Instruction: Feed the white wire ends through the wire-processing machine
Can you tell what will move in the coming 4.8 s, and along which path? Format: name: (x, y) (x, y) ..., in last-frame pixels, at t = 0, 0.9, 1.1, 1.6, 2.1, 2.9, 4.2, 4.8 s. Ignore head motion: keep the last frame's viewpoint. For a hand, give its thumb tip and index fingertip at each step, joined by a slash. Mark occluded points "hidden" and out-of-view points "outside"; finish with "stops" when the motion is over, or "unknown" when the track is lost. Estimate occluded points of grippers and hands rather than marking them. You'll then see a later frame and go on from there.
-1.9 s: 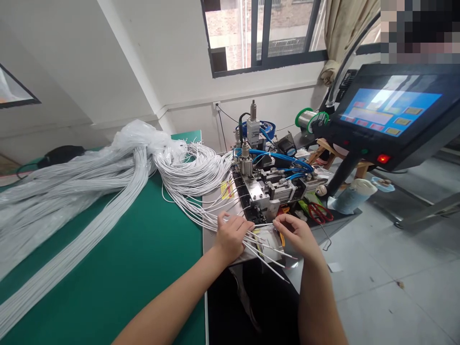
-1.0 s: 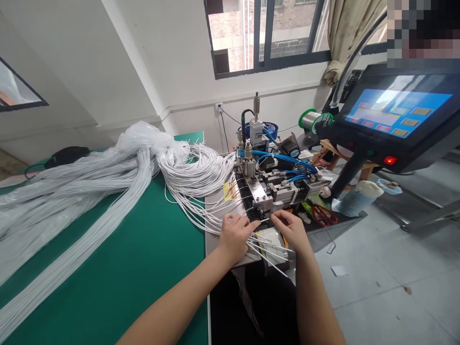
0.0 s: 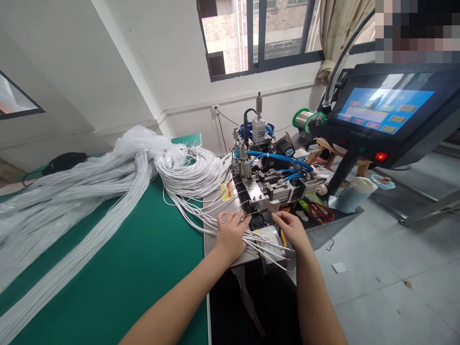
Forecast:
left hand: (241, 233)/(252, 218) (244, 224)/(249, 226) (247, 228)/(251, 230) (239, 232)/(256, 222) (241, 233)/(256, 221) (244, 225)/(247, 215) (238, 226)/(249, 222) (243, 230)/(252, 226)

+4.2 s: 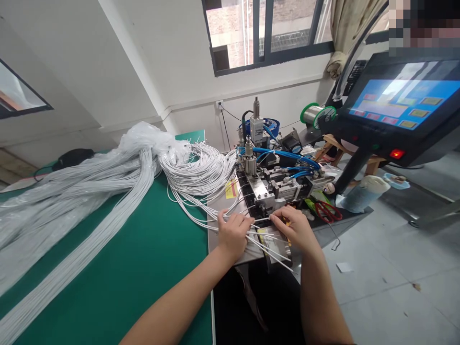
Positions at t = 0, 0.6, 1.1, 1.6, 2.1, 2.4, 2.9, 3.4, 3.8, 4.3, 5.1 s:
white wire: hidden hidden hidden hidden hidden (266, 237) (268, 229) (270, 228) (268, 225) (267, 218) (264, 219)
left hand: (242, 224)/(254, 221) (247, 228)/(257, 225) (246, 231)/(261, 220) (246, 230)/(260, 220) (247, 226)/(254, 215) (250, 223)/(255, 215) (257, 231)/(263, 228) (260, 231)/(264, 227) (254, 227)/(259, 228) (248, 228)/(261, 223) (248, 228)/(259, 221)
right hand: (273, 216)/(273, 223) (271, 214)/(270, 220) (274, 214)/(278, 222) (272, 214)/(276, 222) (281, 214)/(283, 223) (278, 238)/(281, 242) (277, 227)/(279, 235) (280, 226)/(282, 232) (280, 218)/(281, 224) (275, 213)/(275, 218) (273, 214)/(277, 222)

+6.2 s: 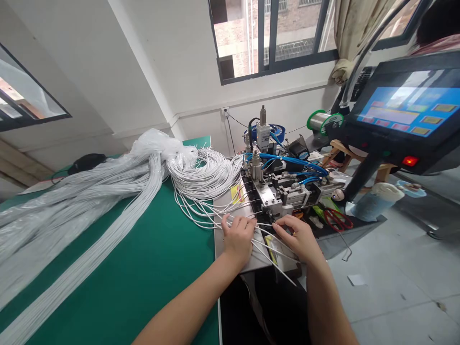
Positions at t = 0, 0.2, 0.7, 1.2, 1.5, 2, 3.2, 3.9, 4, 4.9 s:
white wire: (264, 225) (265, 229) (272, 242) (271, 233) (270, 229) (273, 225) hidden hidden hidden hidden
white wire: hidden hidden hidden hidden hidden hidden (291, 243) (278, 233) (278, 231) (273, 225)
small bunch of white wires: (255, 241) (255, 244) (261, 258) (260, 249) (259, 246) (261, 247) (264, 257) (262, 255) (262, 254) (261, 250)
left hand: (252, 226)/(257, 223) (253, 229)/(258, 230) (261, 242)/(265, 244) (261, 234)/(265, 236) (261, 231)/(264, 228) (255, 236)/(269, 227) (267, 238)/(275, 234) (267, 239)/(272, 234) (264, 237)/(272, 232) (256, 237)/(269, 226)
right hand: (275, 225)/(276, 231) (276, 229)/(275, 234) (281, 235)/(283, 241) (278, 228)/(280, 235) (282, 222)/(283, 228) (280, 220)/(284, 228) (310, 247)/(310, 256) (289, 229)/(290, 235) (287, 227)/(286, 232) (281, 220)/(284, 228)

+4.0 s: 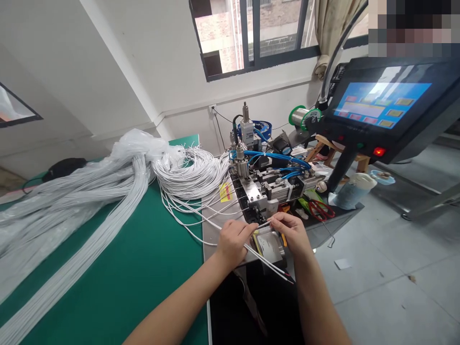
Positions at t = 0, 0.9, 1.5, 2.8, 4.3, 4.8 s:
white wire: hidden hidden hidden hidden (247, 250) (266, 234)
left hand: (251, 232)/(258, 226) (243, 232)/(255, 221) (241, 235)/(255, 221) (241, 232)/(252, 225) (246, 228)/(253, 219) (257, 241)/(262, 232)
right hand: (271, 220)/(271, 226) (266, 214)/(270, 222) (266, 214)/(270, 222) (268, 218)/(271, 222) (262, 263)/(251, 261) (279, 223)/(276, 223)

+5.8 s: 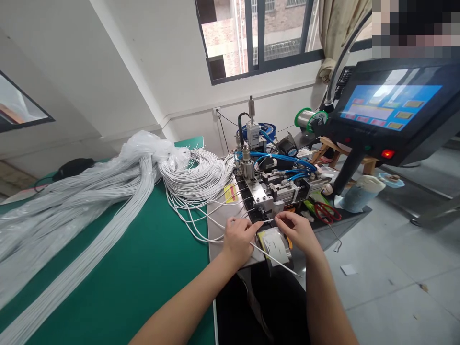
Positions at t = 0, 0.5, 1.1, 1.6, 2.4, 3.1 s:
white wire: (270, 257) (271, 257) (271, 264) (267, 236) (268, 226) (263, 221)
left hand: (252, 230)/(262, 223) (250, 231)/(260, 223) (252, 229)/(261, 220) (258, 234)/(263, 225) (258, 230)/(258, 233) (252, 231)/(258, 223)
right hand: (276, 219)/(274, 222) (271, 216)/(276, 223) (281, 216)/(281, 223) (279, 241)/(273, 238) (281, 218)/(276, 218) (271, 217)/(274, 221)

